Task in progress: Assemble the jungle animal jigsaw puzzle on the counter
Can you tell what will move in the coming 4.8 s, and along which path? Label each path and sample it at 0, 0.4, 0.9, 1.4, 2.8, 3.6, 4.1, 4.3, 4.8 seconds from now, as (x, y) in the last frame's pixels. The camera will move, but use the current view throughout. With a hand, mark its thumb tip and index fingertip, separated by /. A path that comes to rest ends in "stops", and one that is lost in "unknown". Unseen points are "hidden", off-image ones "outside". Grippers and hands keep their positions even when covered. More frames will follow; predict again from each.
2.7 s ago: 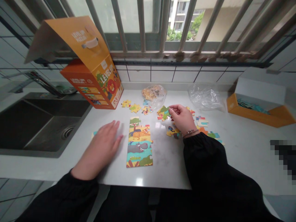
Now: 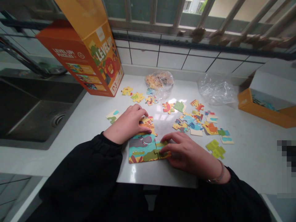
dark foliage puzzle piece with green back: (215, 149) (215, 149) (215, 149) (215, 149) (142, 141) (145, 148) (179, 120) (222, 106) (226, 112)
cream puzzle piece with green treetop: (113, 117) (113, 117) (113, 117) (113, 117) (113, 117) (119, 118) (122, 119) (122, 117) (118, 116)
left hand: (150, 132)/(147, 118) (150, 132)/(148, 119) (152, 134)/(151, 121) (154, 126)/(150, 119) (145, 113)/(144, 116) (134, 106)/(132, 107) (124, 111)/(120, 105) (123, 115)/(121, 108) (119, 118)/(115, 113)
right hand: (171, 157)/(162, 154) (170, 160)/(159, 155) (162, 166)/(158, 157) (173, 165)/(170, 152) (148, 151)/(149, 138) (142, 157)/(142, 148) (170, 122)/(173, 114) (210, 105)/(215, 101) (196, 113)/(201, 107)

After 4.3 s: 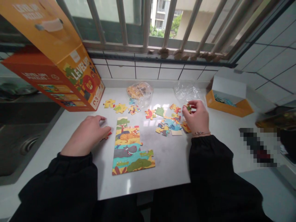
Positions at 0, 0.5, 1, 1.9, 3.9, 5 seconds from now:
dark foliage puzzle piece with green back: (190, 109) (193, 114) (196, 118) stops
cream puzzle piece with green treetop: (106, 131) (102, 130) (104, 133) (102, 132) (136, 128) (123, 126)
blue and yellow puzzle piece: (169, 123) (169, 123) (171, 120) (185, 118) stops
left hand: (107, 129)/(105, 121) (103, 132)/(99, 128) (108, 135)/(102, 132) (108, 138)/(99, 130) (136, 122)/(136, 122) (118, 121)/(120, 122)
right hand: (183, 109)/(187, 105) (175, 116)/(178, 111) (169, 123)/(174, 117) (186, 111)/(189, 108) unknown

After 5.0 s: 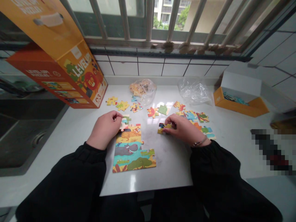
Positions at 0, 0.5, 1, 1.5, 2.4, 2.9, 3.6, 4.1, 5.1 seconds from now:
yellow puzzle piece with gray and navy patches: (164, 128) (155, 120) (144, 138) (146, 142) (146, 143) (150, 131) (150, 133) (150, 134) (147, 143)
left hand: (119, 119)/(122, 119) (122, 117)/(126, 116) (134, 128)/(137, 128) (136, 129)/(138, 129) (137, 130)/(138, 130) (144, 157)/(142, 153) (146, 169)/(146, 157) (145, 166)/(144, 160) (163, 190)/(157, 165)
right hand: (164, 129)/(166, 126) (155, 120)/(155, 113) (146, 138)/(147, 133) (150, 142)/(150, 137) (148, 137)/(152, 135) (152, 126)/(156, 124) (151, 129)/(155, 126) (151, 130)/(155, 127) (149, 139)/(152, 137)

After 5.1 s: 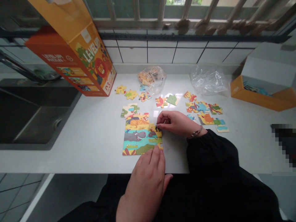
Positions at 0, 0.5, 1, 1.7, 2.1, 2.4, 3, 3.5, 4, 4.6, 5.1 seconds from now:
cream puzzle piece with green treetop: (129, 111) (129, 111) (129, 111) (129, 111) (129, 111) (129, 111) (125, 110) (131, 106) (154, 117) (167, 115) (162, 117)
left hand: (168, 174)/(164, 152) (168, 174)/(163, 152) (168, 173)/(163, 153) (168, 173)/(164, 155) (167, 173)/(163, 157) (161, 144)/(155, 136) (131, 116)/(124, 107) (137, 109)/(131, 105) (154, 116)/(151, 113) (146, 123)/(146, 114) (138, 115)/(141, 112)
right hand: (157, 127)/(159, 125) (156, 124)/(158, 123) (158, 129)/(159, 127) (157, 134)/(155, 127) (156, 125)/(156, 127) (173, 99)/(169, 109) (178, 93)/(173, 106) (178, 95)/(173, 105) (159, 116)/(157, 113) (173, 109)/(168, 110) (169, 111)/(165, 110)

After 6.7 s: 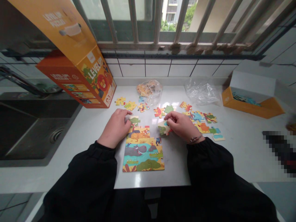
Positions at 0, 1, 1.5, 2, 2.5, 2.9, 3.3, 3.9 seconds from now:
cream puzzle piece with green treetop: (164, 128) (165, 125) (170, 114) (168, 113) hidden hidden hidden (169, 113)
yellow puzzle piece with light green plant: (130, 105) (131, 107) (132, 106) (131, 107) (155, 115) (164, 116) (163, 121) (161, 128)
left hand: (128, 120)/(132, 116) (135, 111)/(128, 106) (134, 111)/(128, 105) (133, 109)/(126, 103) (155, 120)/(148, 119) (157, 144)/(156, 132) (145, 153)/(154, 136) (142, 132)/(148, 128)
right hand: (169, 121)/(165, 121) (171, 119)/(167, 118) (175, 113)/(176, 109) (173, 114)/(172, 111) (162, 118)/(162, 114) (166, 118)/(164, 107) (165, 120)/(168, 120) (164, 128)/(161, 122)

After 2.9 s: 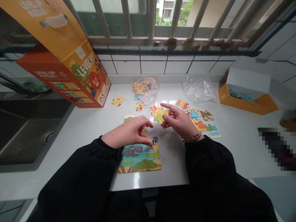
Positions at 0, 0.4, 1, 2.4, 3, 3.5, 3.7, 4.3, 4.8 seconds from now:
green crocodile puzzle piece: (154, 161) (154, 161) (154, 161) (149, 142) stops
yellow puzzle piece with gray and navy patches: (153, 144) (153, 144) (153, 144) (147, 129) hidden hidden hidden hidden hidden
yellow puzzle piece with light green plant: (160, 115) (159, 120) (158, 127) (159, 138) (160, 140) stops
partly assembled jungle puzzle: (137, 150) (138, 152) (138, 150) (134, 133) (133, 127) stops
left hand: (153, 144)/(152, 131) (141, 154)/(151, 135) (138, 132)/(144, 127) (142, 138)/(143, 124) (152, 140)/(152, 130) (154, 140)/(154, 128) (154, 140)/(153, 129) (154, 139)/(154, 129) (152, 136)/(154, 129)
right hand: (162, 117)/(161, 106) (161, 119)/(165, 119) (160, 127)/(157, 121) (163, 133)/(161, 132) (164, 137)/(165, 136) (162, 140)/(164, 135) (161, 143)/(161, 133) (159, 145)/(160, 133) (162, 153)/(159, 134)

